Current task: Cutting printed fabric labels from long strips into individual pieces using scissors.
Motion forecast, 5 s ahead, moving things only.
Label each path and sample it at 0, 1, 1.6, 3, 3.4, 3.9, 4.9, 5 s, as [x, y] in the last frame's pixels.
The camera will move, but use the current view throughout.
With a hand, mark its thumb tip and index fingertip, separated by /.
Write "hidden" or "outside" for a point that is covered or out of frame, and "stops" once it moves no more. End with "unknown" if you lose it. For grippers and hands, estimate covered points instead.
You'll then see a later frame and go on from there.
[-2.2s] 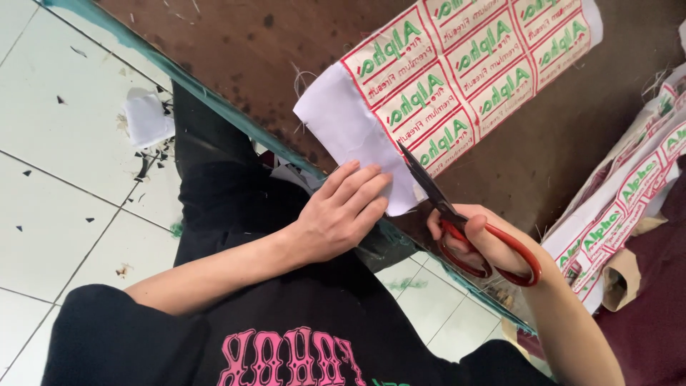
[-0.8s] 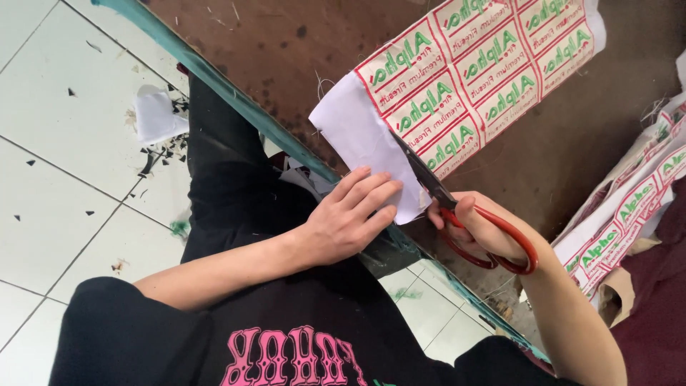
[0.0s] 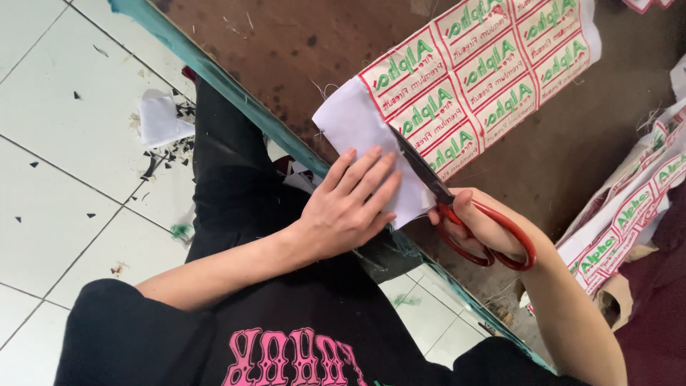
red-handled scissors: [448, 202] [449, 195] [442, 184] [422, 151] [418, 143] [416, 142] [487, 257] [464, 273]
printed fabric label sheet: [480, 77] [481, 76] [483, 76] [477, 69] [477, 61] [481, 62] [535, 92] [535, 92]
plain white fabric piece: [366, 142] [364, 137] [364, 136] [365, 135] [365, 133] [362, 132] [211, 47] [221, 56]
left hand: [399, 213]/[404, 172] [411, 228]/[422, 188] [406, 232]/[419, 188] [398, 235]/[412, 192] [395, 233]/[411, 192] [394, 230]/[412, 192] [311, 91]/[283, 47] [361, 118]/[351, 56]
right hand: [463, 185]/[440, 231] [468, 174]/[449, 228] [455, 170]/[436, 214] [444, 124]/[417, 189] [442, 109]/[414, 182] [435, 107]/[414, 182] [550, 296]/[436, 261] [523, 317]/[419, 269]

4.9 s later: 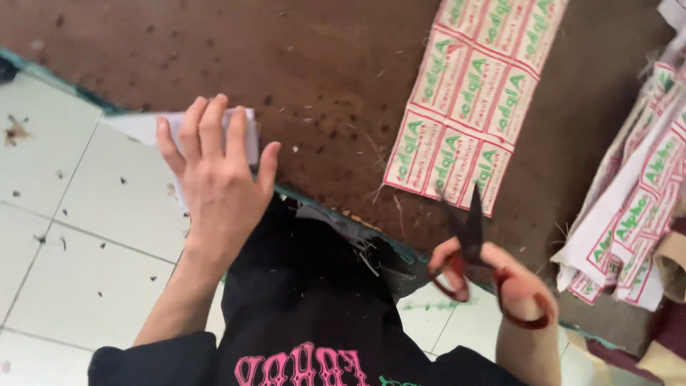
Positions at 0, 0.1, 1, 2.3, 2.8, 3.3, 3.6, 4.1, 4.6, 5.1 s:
red-handled scissors: [473, 252] [451, 273] [447, 282] [441, 282] [438, 282] [443, 285] [446, 290] [436, 287] stops
printed fabric label sheet: [474, 86] [474, 86] [493, 117] [489, 132] [481, 136] [476, 141] [476, 146] [475, 149] [475, 153] [473, 167]
left hand: [279, 141]/[246, 113] [329, 151]/[303, 104] [426, 233]/[423, 209] [442, 238]/[422, 268] [443, 243]/[432, 257] [437, 222]/[441, 220] [436, 225]/[439, 219] [433, 231]/[437, 224] [436, 229]/[440, 214] [435, 219]/[442, 207]
right hand: [529, 281]/[433, 264] [503, 307]/[415, 276] [472, 288]/[417, 285] [467, 301]/[407, 289] [465, 300]/[406, 290] [475, 311]/[407, 290] [483, 315]/[409, 295] [465, 312]/[403, 296] [459, 308]/[403, 298] [456, 310]/[400, 294]

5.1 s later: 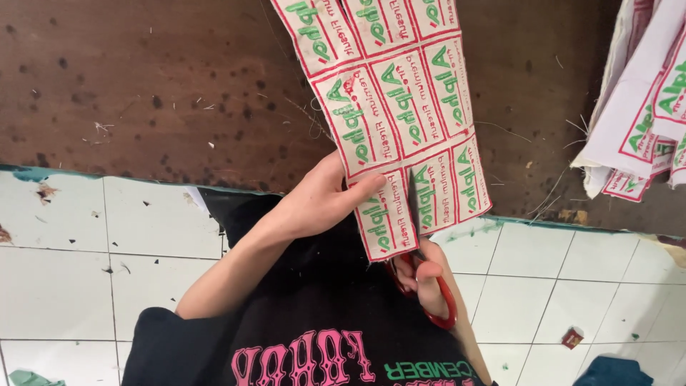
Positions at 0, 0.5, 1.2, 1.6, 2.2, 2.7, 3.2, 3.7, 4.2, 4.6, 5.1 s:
red-handled scissors: [418, 247] [417, 247] [415, 242] [413, 240] [413, 241] [411, 242] [408, 245] [406, 243] [463, 282] [419, 251] [407, 239]
printed fabric label sheet: [392, 105] [392, 109] [393, 112] [390, 120] [391, 128] [389, 129] [387, 135] [387, 135] [376, 138] [381, 153] [388, 162]
left hand: [381, 177]/[394, 157] [382, 182]/[398, 164] [383, 187]/[400, 169] [388, 196]/[397, 173] [388, 197]/[396, 177] [387, 200]/[394, 179] [374, 188]/[386, 168] [374, 187]/[390, 164] [365, 191]/[379, 157] [373, 211]/[381, 174] [383, 219]/[392, 184]
right hand: [434, 270]/[389, 257] [428, 267]/[408, 272] [430, 266]/[412, 276] [428, 266]/[401, 270] [441, 265]/[397, 253] [439, 262]/[388, 267] [426, 270]/[401, 282] [422, 263]/[379, 236] [514, 316]/[424, 297] [451, 271]/[391, 265] [438, 261]/[382, 254]

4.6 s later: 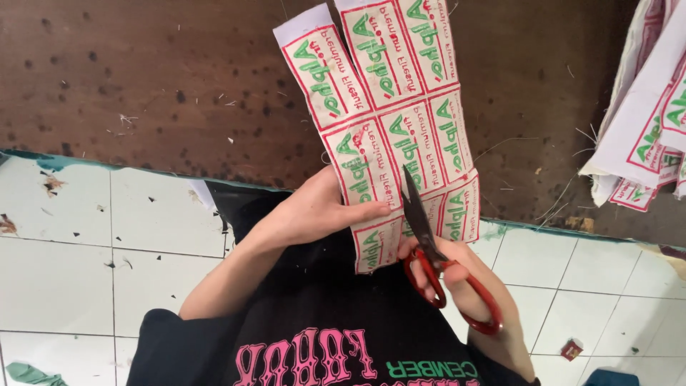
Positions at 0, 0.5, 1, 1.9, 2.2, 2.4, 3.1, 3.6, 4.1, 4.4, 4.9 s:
red-handled scissors: [431, 250] [418, 239] [421, 238] [420, 235] [416, 232] [420, 233] [422, 234] [419, 232] [415, 227] [415, 223] [422, 199]
printed fabric label sheet: [397, 152] [401, 161] [415, 171] [425, 181] [420, 181] [425, 184] [430, 178] [424, 180] [443, 172] [453, 169] [453, 169]
left hand: [388, 209]/[395, 173] [397, 217]/[405, 184] [398, 196]/[409, 176] [395, 191]/[401, 164] [395, 195]/[401, 168] [397, 204]/[405, 173] [398, 191]/[406, 177] [396, 196]/[404, 184] [400, 201]/[399, 178] [402, 201]/[397, 178] [390, 171]/[387, 149]
right hand: [464, 269]/[401, 264] [450, 260]/[392, 253] [449, 261]/[391, 252] [443, 256]/[399, 258] [438, 256]/[399, 259] [440, 256]/[398, 256] [444, 264]/[403, 267] [439, 265]/[397, 260] [433, 262]/[395, 256] [434, 256]/[390, 246] [482, 192]/[404, 223]

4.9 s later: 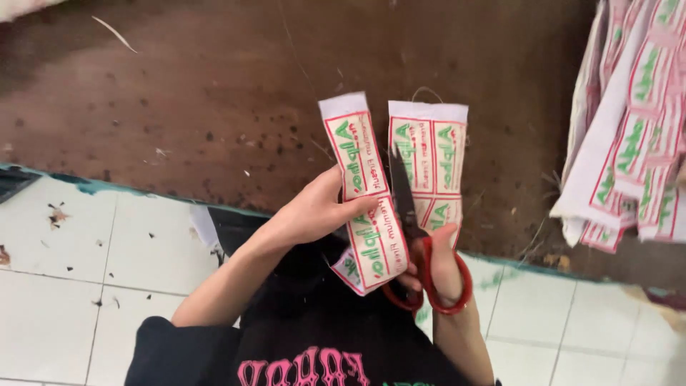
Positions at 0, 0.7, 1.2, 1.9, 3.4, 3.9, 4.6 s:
red-handled scissors: [411, 228] [435, 177] [432, 176] [437, 181] [463, 308] [456, 311] [441, 285]
printed fabric label sheet: [429, 196] [429, 196] [429, 196] [429, 196] [414, 155] [413, 132] [417, 125]
narrow printed label strip: [370, 209] [376, 185] [254, 98] [317, 21] [314, 57] stops
left hand: [382, 202]/[381, 184] [376, 183]/[364, 178] [224, 73]/[231, 71] [350, 111]/[340, 60] [408, 251]/[412, 287] [412, 238]/[416, 256] [423, 231]/[415, 251]
right hand: [461, 222]/[395, 251] [474, 166]/[411, 191] [470, 165]/[411, 194] [464, 171]/[413, 201] [482, 328]/[430, 289] [483, 338]/[419, 306] [465, 311]/[408, 289]

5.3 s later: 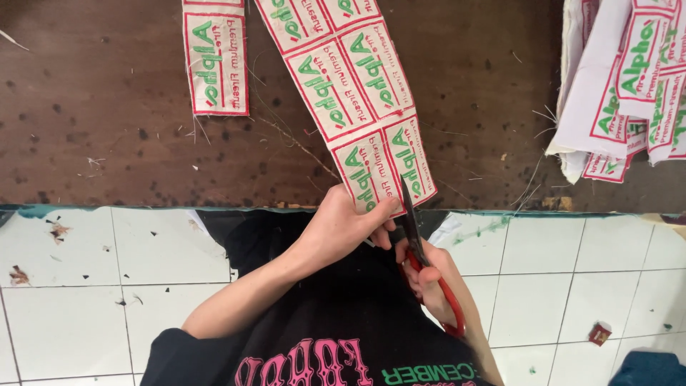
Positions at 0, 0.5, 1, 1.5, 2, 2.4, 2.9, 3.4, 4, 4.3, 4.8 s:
red-handled scissors: [415, 243] [409, 240] [410, 244] [409, 243] [409, 237] [411, 242] [414, 245] [411, 242] [424, 265] [426, 252] [423, 244]
printed fabric label sheet: [349, 83] [350, 84] [344, 86] [349, 90] [362, 99] [368, 108] [370, 120] [367, 125] [358, 129] [360, 135] [373, 147]
left hand: [396, 199]/[392, 217] [394, 202]/[388, 223] [382, 183]/[392, 197] [381, 189]/[392, 186] [390, 199]/[397, 208] [375, 168]/[380, 146] [375, 175]/[384, 153] [375, 179]/[385, 165] [374, 175]/[386, 170] [378, 181]/[388, 175] [384, 191]/[394, 183]
right hand: [435, 273]/[398, 268] [426, 264]/[385, 257] [432, 274]/[382, 253] [432, 267]/[378, 251] [431, 259]/[380, 251] [425, 264]/[380, 254] [426, 265]/[381, 256] [421, 264]/[394, 269] [456, 283]/[405, 290] [460, 271]/[408, 281] [450, 264]/[385, 251]

